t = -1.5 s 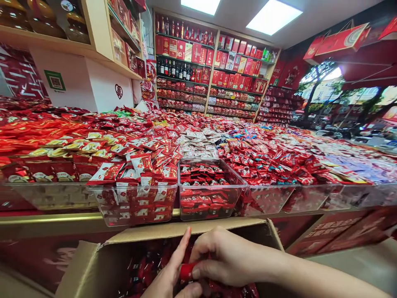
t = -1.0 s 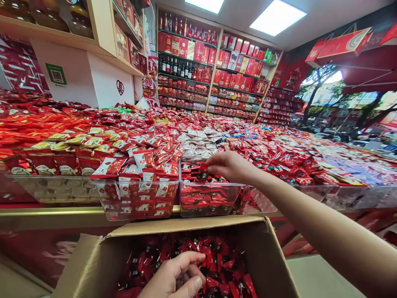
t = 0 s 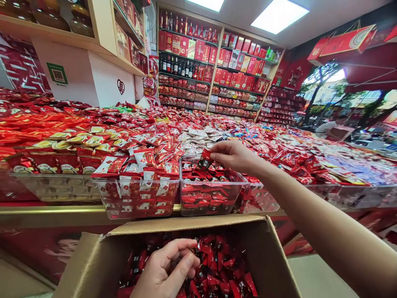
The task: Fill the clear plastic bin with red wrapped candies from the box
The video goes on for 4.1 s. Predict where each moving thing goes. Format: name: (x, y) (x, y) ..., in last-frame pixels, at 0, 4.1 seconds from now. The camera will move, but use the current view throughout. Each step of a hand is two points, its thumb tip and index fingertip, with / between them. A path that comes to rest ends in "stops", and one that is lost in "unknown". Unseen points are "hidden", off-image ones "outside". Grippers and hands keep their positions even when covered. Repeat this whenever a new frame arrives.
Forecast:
left hand: (194, 253)/(197, 245) (204, 248)/(197, 232)
right hand: (210, 157)/(208, 160) (214, 231)/(218, 247)

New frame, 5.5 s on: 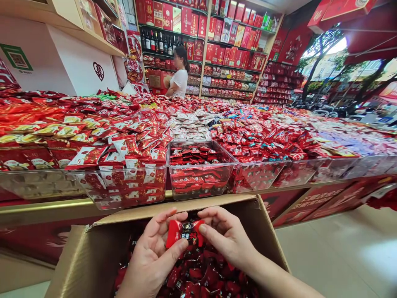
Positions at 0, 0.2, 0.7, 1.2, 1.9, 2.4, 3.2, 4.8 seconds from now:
small bunch of red and black wrapped candies: (185, 233) (182, 226) (190, 234) (195, 150) (187, 157) hidden hidden hidden
left hand: (184, 236)/(173, 209) (183, 234)/(168, 206) (184, 237)/(175, 213) (167, 185)/(173, 176) (184, 151)/(189, 150) (183, 151)/(188, 150) (210, 177)/(204, 177) (159, 183)/(171, 177)
right hand: (201, 229)/(199, 218) (196, 236)/(194, 226) (195, 244)/(196, 235) (200, 154)/(204, 154) (192, 165)/(195, 164) (193, 166)/(194, 165) (224, 147)/(222, 146) (187, 177)/(184, 173)

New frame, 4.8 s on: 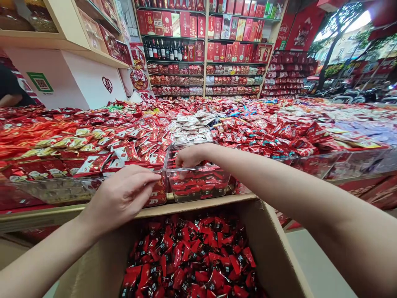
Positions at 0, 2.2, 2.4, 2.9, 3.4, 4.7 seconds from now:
left hand: (152, 188)/(163, 182) (175, 156)/(180, 156) stops

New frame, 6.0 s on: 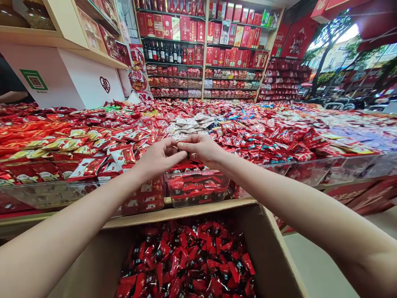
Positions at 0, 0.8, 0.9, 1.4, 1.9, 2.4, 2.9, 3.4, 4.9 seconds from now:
left hand: (185, 154)/(184, 151) (178, 157)/(184, 146) (177, 157)/(184, 147) (177, 157)/(185, 151) (177, 158)/(185, 154) (177, 158)/(185, 156) (177, 158)/(184, 156) (178, 159)/(185, 157) (208, 167)/(194, 189)
right hand: (177, 145)/(179, 146) (189, 172)/(187, 175) (187, 172)/(185, 174) (185, 173)/(183, 174) (194, 171)/(189, 171) (196, 171)/(190, 174) (195, 170)/(189, 175) (195, 169)/(190, 175) (200, 160)/(195, 160)

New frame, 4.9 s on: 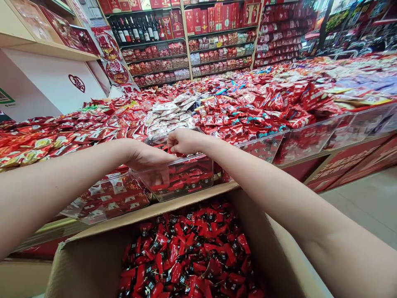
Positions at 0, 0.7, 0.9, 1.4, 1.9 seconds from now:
left hand: (181, 158)/(168, 185) (166, 180)/(167, 186) (166, 182)/(167, 187) (161, 185)/(162, 183) (161, 187)/(160, 188)
right hand: (176, 151)/(171, 152) (177, 141)/(174, 143) (182, 143)/(179, 144) (171, 167)/(166, 169) (168, 176)/(166, 171)

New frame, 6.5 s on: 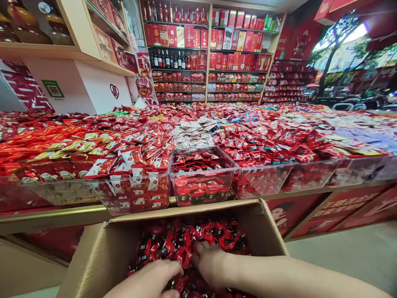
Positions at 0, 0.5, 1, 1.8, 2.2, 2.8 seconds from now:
red and black wrapped candy: hidden hidden (193, 244) (193, 243) (201, 156) (186, 171)
left hand: (173, 296)/(184, 281) (177, 264)/(181, 241) (200, 257)/(204, 247) (196, 248)/(200, 256) (154, 202)/(155, 197) (151, 215)/(153, 206)
right hand: (208, 282)/(196, 262) (198, 256)/(193, 252) (196, 246)/(198, 246) (198, 262)/(196, 245) (200, 152)/(201, 149) (190, 175)/(193, 173)

